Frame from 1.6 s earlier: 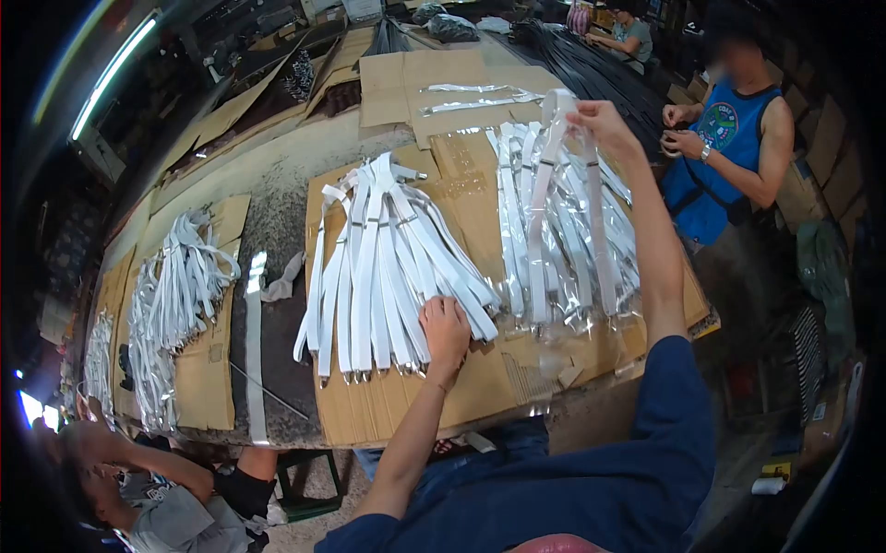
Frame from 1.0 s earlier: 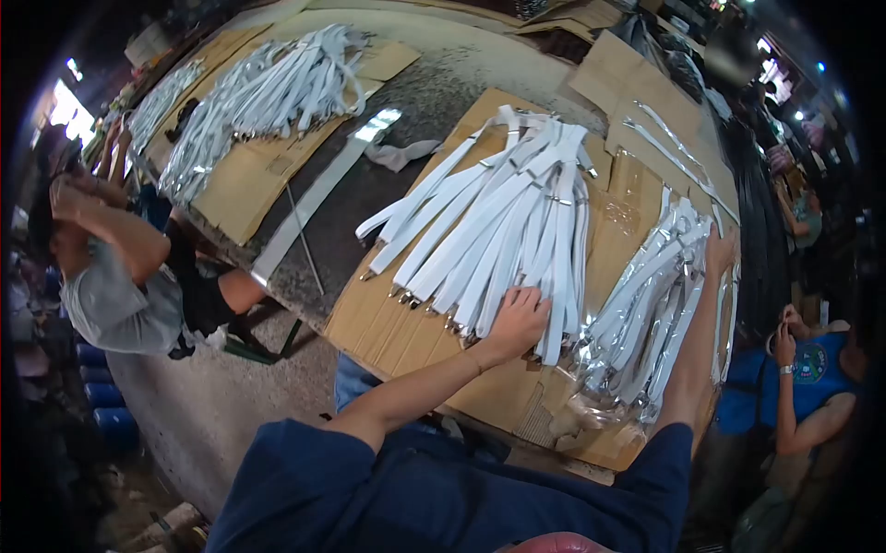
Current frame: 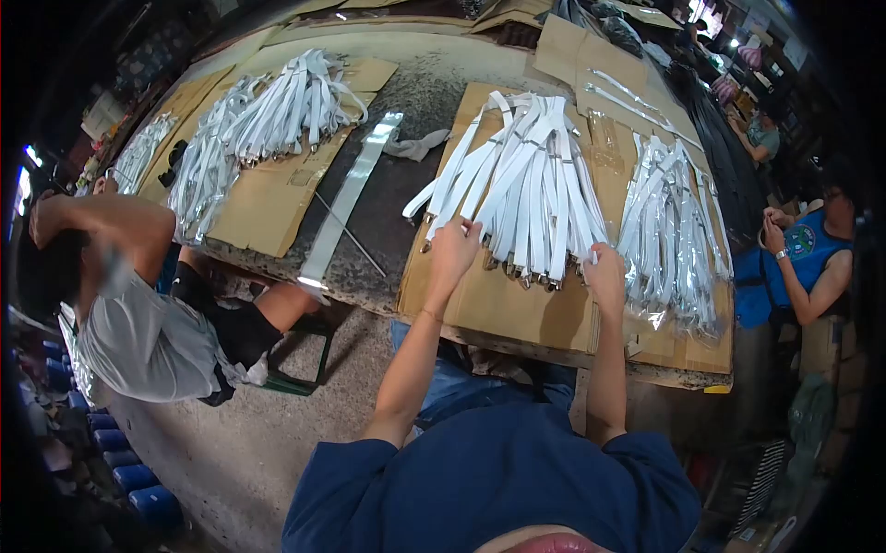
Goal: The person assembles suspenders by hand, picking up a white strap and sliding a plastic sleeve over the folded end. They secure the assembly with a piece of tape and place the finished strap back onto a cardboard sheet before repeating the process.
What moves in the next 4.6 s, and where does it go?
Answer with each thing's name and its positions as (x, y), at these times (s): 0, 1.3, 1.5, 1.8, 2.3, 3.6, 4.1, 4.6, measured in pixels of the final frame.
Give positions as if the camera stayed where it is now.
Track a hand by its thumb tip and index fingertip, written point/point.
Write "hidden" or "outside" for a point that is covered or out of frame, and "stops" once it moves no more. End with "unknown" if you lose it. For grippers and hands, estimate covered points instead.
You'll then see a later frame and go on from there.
clear plastic sleeve: hidden (346, 200) (346, 205) (343, 212) (327, 241) (504, 326) (501, 317) (496, 312)
thin metal rod: (350, 235) (350, 235) (350, 235) (350, 235) (350, 235) (350, 235) (350, 235) (377, 210)
left hand: (476, 226)/(466, 224) (318, 297)/(320, 297) (314, 307)/(315, 307) (302, 312)/(311, 313) (262, 315)/(266, 312) (513, 281)/(508, 283) (508, 273)/(509, 278) (389, 219)/(382, 223)
right hand: (589, 259)/(598, 246) (509, 278)/(504, 286) (508, 278)/(503, 286) (508, 277)/(503, 286) (509, 278)/(504, 286) (530, 278)/(522, 279) (511, 276)/(504, 281) (506, 280)/(508, 294)

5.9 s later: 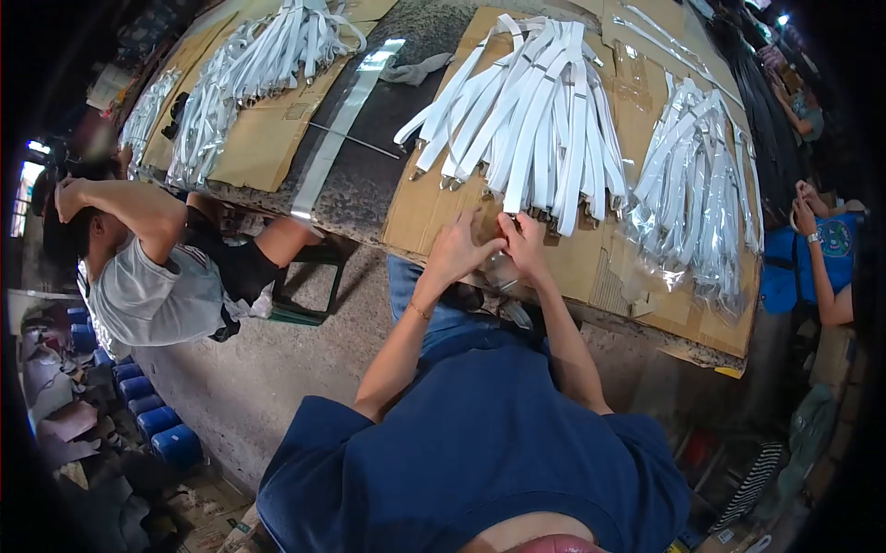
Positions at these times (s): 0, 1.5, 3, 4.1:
left hand: (495, 237)/(470, 207) (490, 231)/(488, 229) (502, 236)/(498, 234) (507, 236)/(506, 235)
right hand: (503, 215)/(501, 226) (507, 211)/(500, 221) (519, 211)/(510, 214) (518, 217)/(522, 209)

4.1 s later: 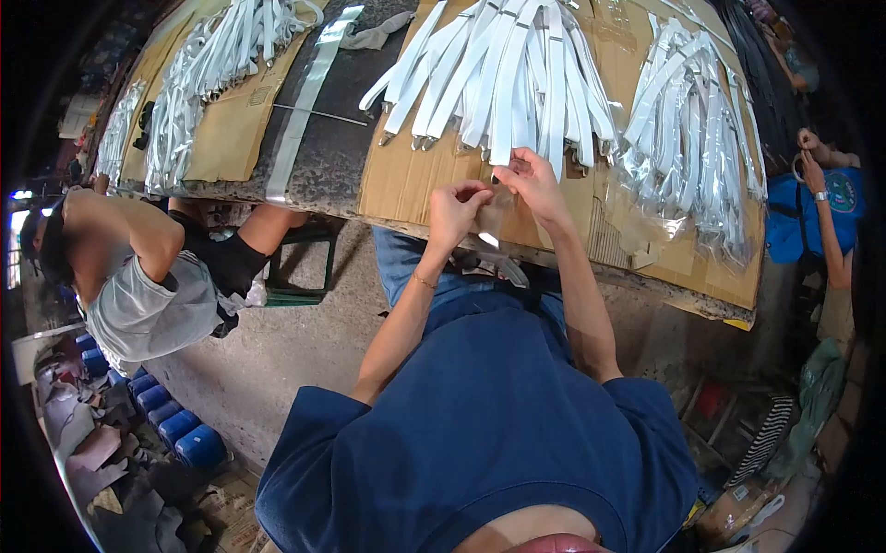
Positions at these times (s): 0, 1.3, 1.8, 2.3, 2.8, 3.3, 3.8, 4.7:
white suspenders with metal clips: (504, 77) (504, 80) (504, 79) (503, 77) (500, 79) (501, 77) (502, 77) (534, 88)
clear plastic sleeve: (491, 232) (504, 223) (505, 219) (505, 219) (505, 219) (511, 216) (507, 214) (507, 193)
left hand: (487, 192)/(487, 191) (493, 192)/(485, 190) (490, 180)/(488, 174) (489, 183)/(480, 181) (491, 180)/(485, 180) (489, 169)/(492, 165) (486, 159)/(488, 159) (523, 149)/(523, 153)
right hand: (496, 171)/(500, 162) (500, 171)/(499, 162) (497, 166)/(497, 148) (499, 158)/(500, 141) (496, 164)/(497, 146) (494, 153)/(497, 138) (491, 145)/(492, 138) (542, 54)/(525, 56)

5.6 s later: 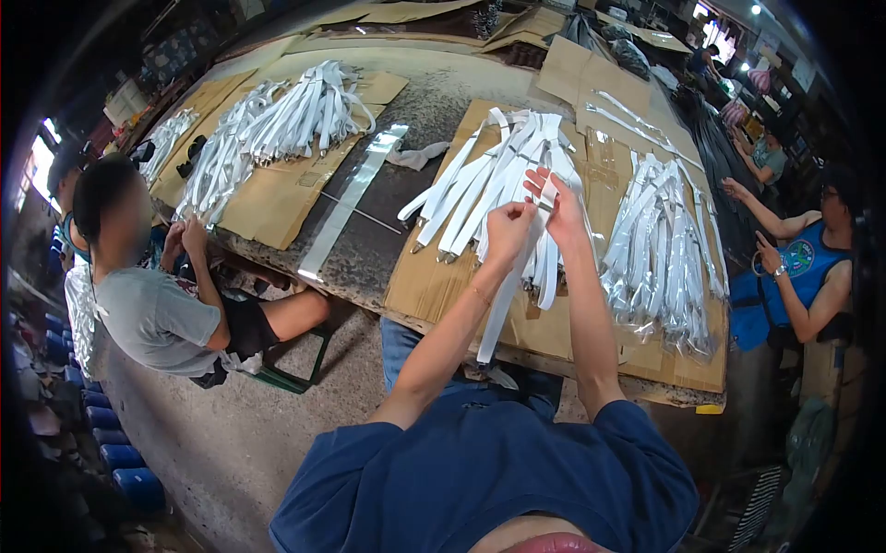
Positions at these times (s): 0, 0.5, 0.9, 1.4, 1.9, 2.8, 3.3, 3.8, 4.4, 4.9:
white suspenders with metal clips: (532, 228) (533, 227) (531, 230) (522, 237) (518, 229) (557, 192) (541, 206) stops
clear plastic sleeve: (504, 290) (509, 287) (509, 287) (502, 289) (498, 282) (560, 214) (541, 219) stops
left hand: (534, 206)/(534, 212) (536, 202)/(535, 206) (532, 199)/(530, 204) (531, 198)/(530, 205) (527, 186)/(520, 190) (534, 107)/(529, 109) (382, 199)/(373, 196) (310, 301)/(319, 304) (306, 286)/(292, 278) (299, 284)/(292, 281)
right hand: (553, 176)/(538, 171) (550, 178)/(534, 175) (546, 189)/(520, 185) (547, 198)/(551, 204) (535, 204)/(533, 190) (555, 292)/(548, 299) (536, 300)/(532, 307) (532, 294)/(529, 299) stops

